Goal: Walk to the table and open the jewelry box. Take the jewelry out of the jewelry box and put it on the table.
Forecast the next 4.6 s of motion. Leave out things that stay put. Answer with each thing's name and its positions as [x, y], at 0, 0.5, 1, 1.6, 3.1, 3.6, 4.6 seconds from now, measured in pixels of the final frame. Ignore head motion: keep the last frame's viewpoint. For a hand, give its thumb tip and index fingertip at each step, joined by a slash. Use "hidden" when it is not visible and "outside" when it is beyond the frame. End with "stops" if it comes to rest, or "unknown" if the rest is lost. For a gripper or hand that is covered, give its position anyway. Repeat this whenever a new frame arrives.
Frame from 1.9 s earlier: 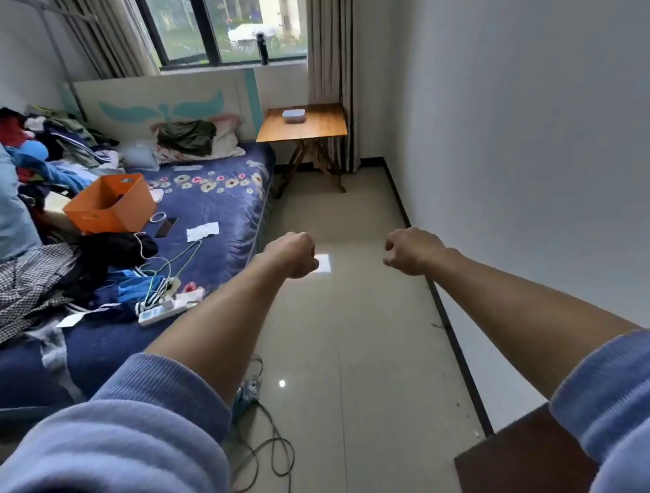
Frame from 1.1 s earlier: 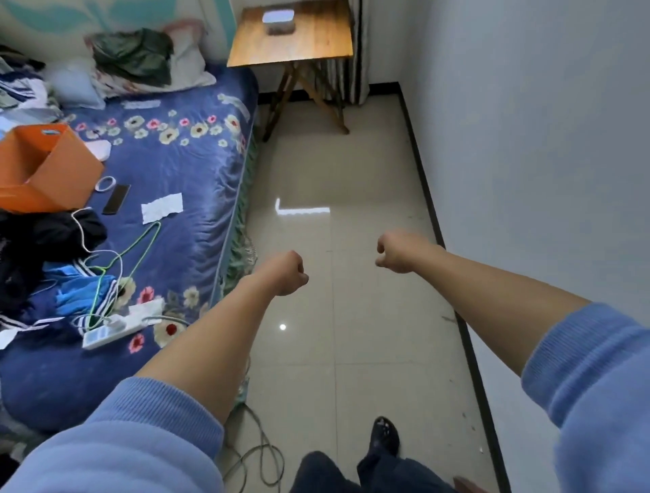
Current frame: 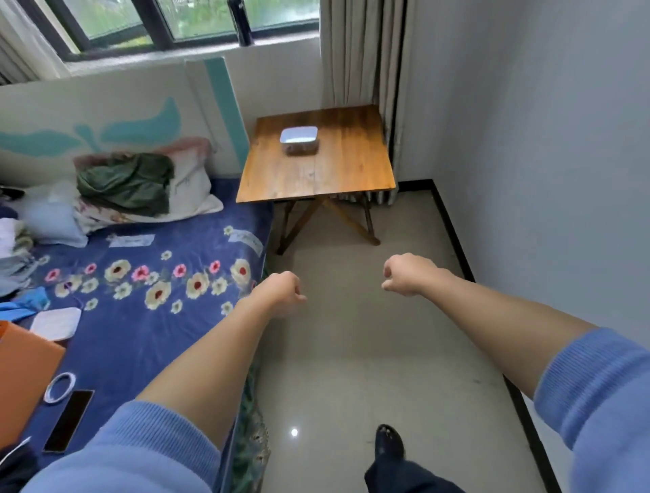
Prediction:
clear jewelry box with white lid: [300, 139] [300, 139] [300, 139] [300, 139] [297, 126] [303, 144] [301, 133]
left hand: [304, 295]/[297, 298] [262, 176]/[260, 181] [283, 127]/[283, 129] [280, 126]/[279, 128] [276, 123]/[277, 131] [285, 138]/[279, 143] [284, 143]/[279, 146]
right hand: [385, 283]/[388, 277] [323, 161]/[326, 161] [331, 124]/[333, 126] [320, 120]/[322, 122] [310, 100]/[313, 104] [313, 117]/[318, 119] [312, 134]/[312, 138]

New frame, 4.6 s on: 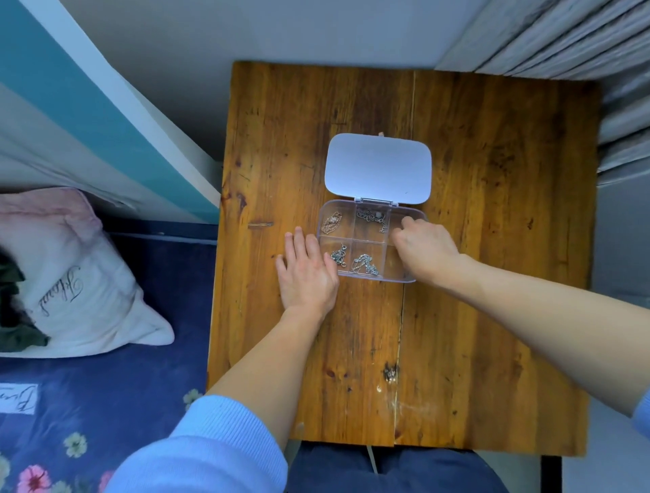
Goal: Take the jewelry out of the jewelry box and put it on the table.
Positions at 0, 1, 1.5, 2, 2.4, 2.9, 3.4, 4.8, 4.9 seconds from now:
gold necklace with red pendant: hidden hidden [448, 242] [466, 253] [471, 254] [315, 305] [254, 324] [260, 332] [260, 332]
left hand: [324, 255]/[307, 239] [322, 253]/[314, 250] [367, 235]/[367, 232] [430, 246]/[433, 251] [404, 228]/[401, 254] [259, 261]/[271, 270] [258, 257]/[260, 255] [323, 220]/[316, 233] [323, 221]/[318, 233]
right hand: [411, 239]/[405, 236] [410, 246]/[407, 248] [455, 237]/[448, 237] [478, 259]/[470, 254] [494, 257]/[491, 257] [368, 333]/[366, 318] [265, 365]/[272, 364] [349, 257]/[336, 246] [345, 263]/[330, 249]

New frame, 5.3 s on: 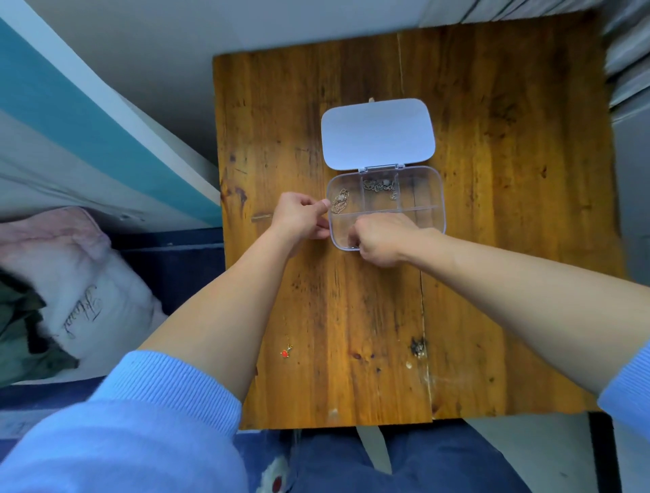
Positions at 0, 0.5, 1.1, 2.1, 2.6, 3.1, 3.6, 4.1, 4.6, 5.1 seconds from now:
silver necklace with oval pendant: [354, 240] [365, 243] [409, 248] [358, 287] [319, 313] [322, 317] stops
thin silver necklace with small square pendant: [382, 237] [382, 237] [382, 237] [382, 237] [382, 237] [382, 237] [382, 237] [380, 241] [378, 245] [389, 253]
left hand: [328, 202]/[326, 214] [326, 198]/[324, 211] [397, 241]/[396, 234] [301, 265]/[296, 273] [300, 259]/[297, 262] [317, 262]/[313, 259] [333, 215]/[328, 230] [332, 216]/[328, 230] [331, 215]/[327, 229] [335, 215]/[331, 214]
right hand: [362, 243]/[350, 244] [377, 244]/[381, 243] [426, 256]/[422, 254] [426, 308]/[414, 299] [340, 372]/[338, 376] [325, 369]/[338, 381] [405, 236]/[385, 224] [390, 245]/[381, 254] [397, 261]/[391, 252] [413, 270]/[416, 268]

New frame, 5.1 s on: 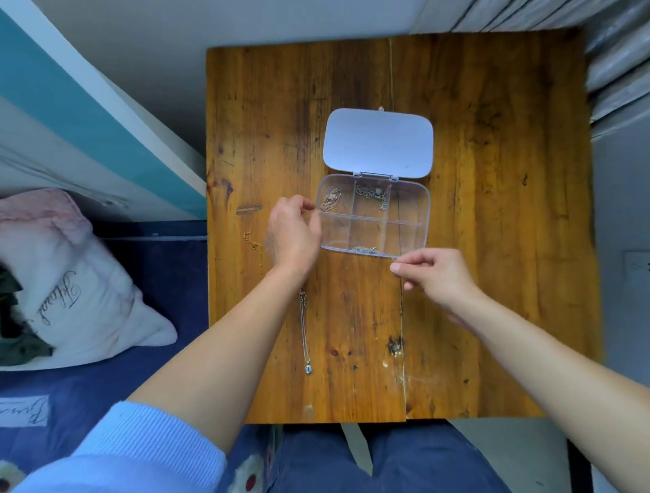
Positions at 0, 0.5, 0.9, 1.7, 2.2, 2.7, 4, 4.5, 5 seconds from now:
thin silver necklace with small square pendant: [370, 251] [415, 265] [427, 248] [358, 285] [338, 320] stops
silver necklace with round pendant: [372, 193] [372, 193] [372, 193] [372, 193] [372, 193] [372, 193] [379, 199] [417, 248] [434, 255]
left hand: [318, 210]/[315, 210] [378, 250]/[381, 247] [408, 228]/[403, 226] [309, 245]/[313, 247] [335, 258]/[335, 255] [311, 211]/[309, 220] [329, 198]/[323, 209] [395, 236]/[417, 219] [419, 245]/[421, 242]
right hand: [392, 268]/[395, 267] [432, 293]/[426, 286] [442, 271]/[437, 263] [404, 330]/[406, 324] [341, 375]/[345, 375] [396, 306]/[399, 304] [396, 226]/[393, 223] [423, 269]/[423, 263] [449, 276]/[446, 268]

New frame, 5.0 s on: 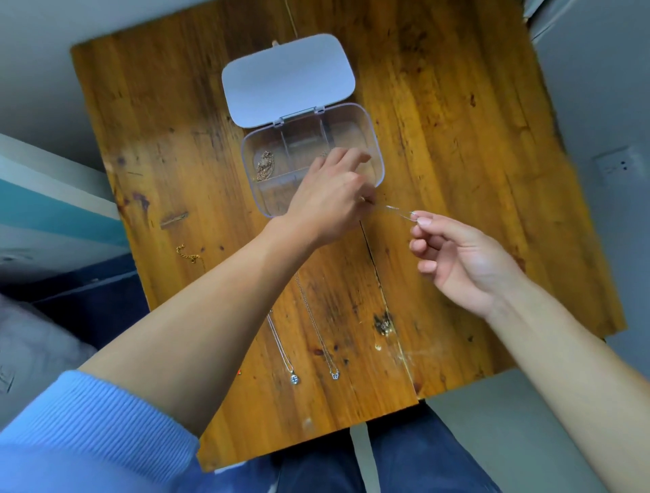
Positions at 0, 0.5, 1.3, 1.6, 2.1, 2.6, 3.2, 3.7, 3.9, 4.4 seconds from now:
silver necklace with round pendant: [392, 208] [373, 214] [346, 300] stops
rose gold necklace: [264, 165] [264, 165] [264, 165] [264, 165] [264, 165] [262, 174] [293, 170] [358, 200] [375, 198] [383, 197]
left hand: [373, 202]/[375, 198] [309, 173]/[304, 207] [313, 237]/[319, 235] [317, 224]/[310, 219] [258, 204]/[258, 209] [257, 203]/[260, 210] [258, 203]/[259, 212] [255, 197]/[252, 198] [306, 194]/[310, 183] [372, 189]/[364, 189]
right hand: [413, 226]/[408, 218] [437, 253]/[434, 245] [358, 365]/[367, 375] [366, 360]/[378, 360] [273, 153]/[269, 154] [261, 153]/[267, 153] [303, 161]/[297, 170] [368, 189]/[364, 209] [388, 202]/[383, 203] [399, 205]/[394, 201]

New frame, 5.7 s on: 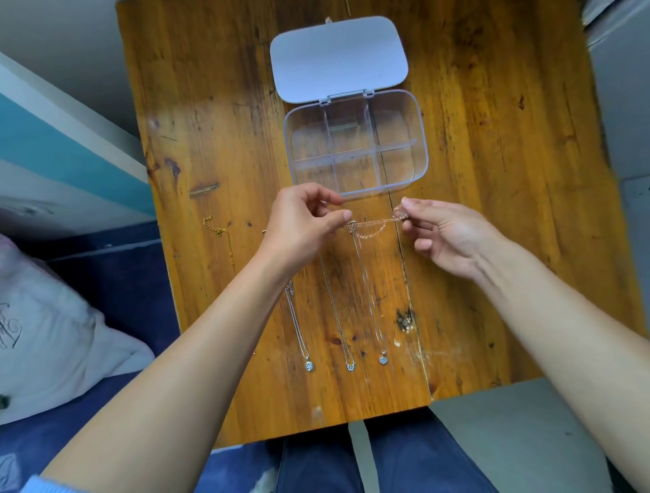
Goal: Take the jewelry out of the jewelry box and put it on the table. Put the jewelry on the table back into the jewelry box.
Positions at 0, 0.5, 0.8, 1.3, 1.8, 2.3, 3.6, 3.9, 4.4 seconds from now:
rose gold necklace: [374, 224] [377, 226] [398, 225] [419, 258] [411, 291] [424, 298] [413, 280] [406, 197] [429, 84]
left hand: [350, 212]/[340, 205] [337, 221]/[339, 223] [333, 241]/[324, 248] [366, 208]/[353, 214] [397, 215]/[388, 217] [398, 214]/[382, 209] [299, 171]/[298, 192] stops
right hand: [398, 206]/[400, 206] [420, 232]/[417, 220] [471, 212]/[462, 207] [465, 304]/[468, 298] [426, 349]/[437, 361] [439, 354]/[450, 352] [397, 203]/[397, 207] [411, 124]/[412, 126] outside

